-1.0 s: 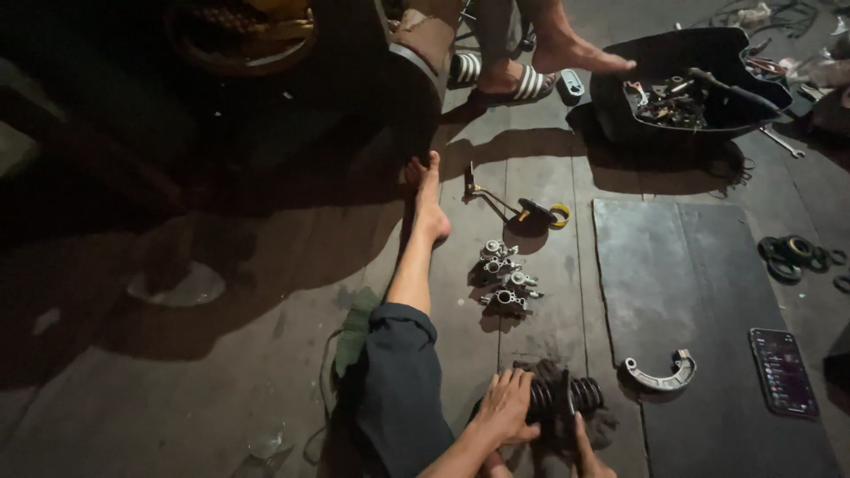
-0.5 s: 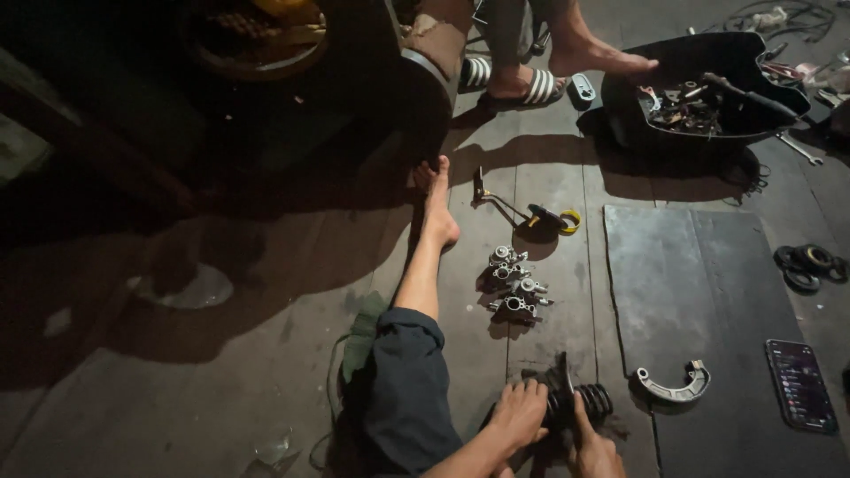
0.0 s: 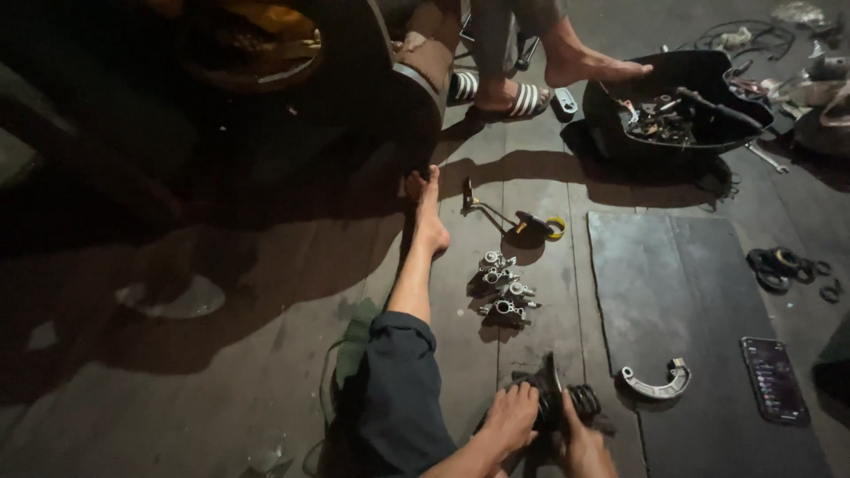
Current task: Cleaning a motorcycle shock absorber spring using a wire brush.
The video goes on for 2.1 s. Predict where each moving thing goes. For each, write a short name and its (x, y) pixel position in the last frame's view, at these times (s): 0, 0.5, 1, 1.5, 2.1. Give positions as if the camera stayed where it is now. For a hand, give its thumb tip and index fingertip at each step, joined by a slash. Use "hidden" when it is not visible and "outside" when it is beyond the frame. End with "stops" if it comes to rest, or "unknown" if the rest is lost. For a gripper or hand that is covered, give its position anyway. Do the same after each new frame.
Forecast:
black coil spring: (555, 404) (561, 403) (550, 428) (553, 422) (543, 427)
wire brush: (558, 382) (558, 379) (548, 396) (548, 391) (605, 432)
left hand: (531, 429)/(529, 397) (536, 430)/(534, 398) (523, 460)/(523, 417) (526, 456)/(523, 413) (528, 458)/(516, 413)
right hand: (558, 439)/(568, 394) (563, 436)/(568, 389) (563, 463)/(557, 407) (563, 446)/(554, 401) outside/(609, 440)

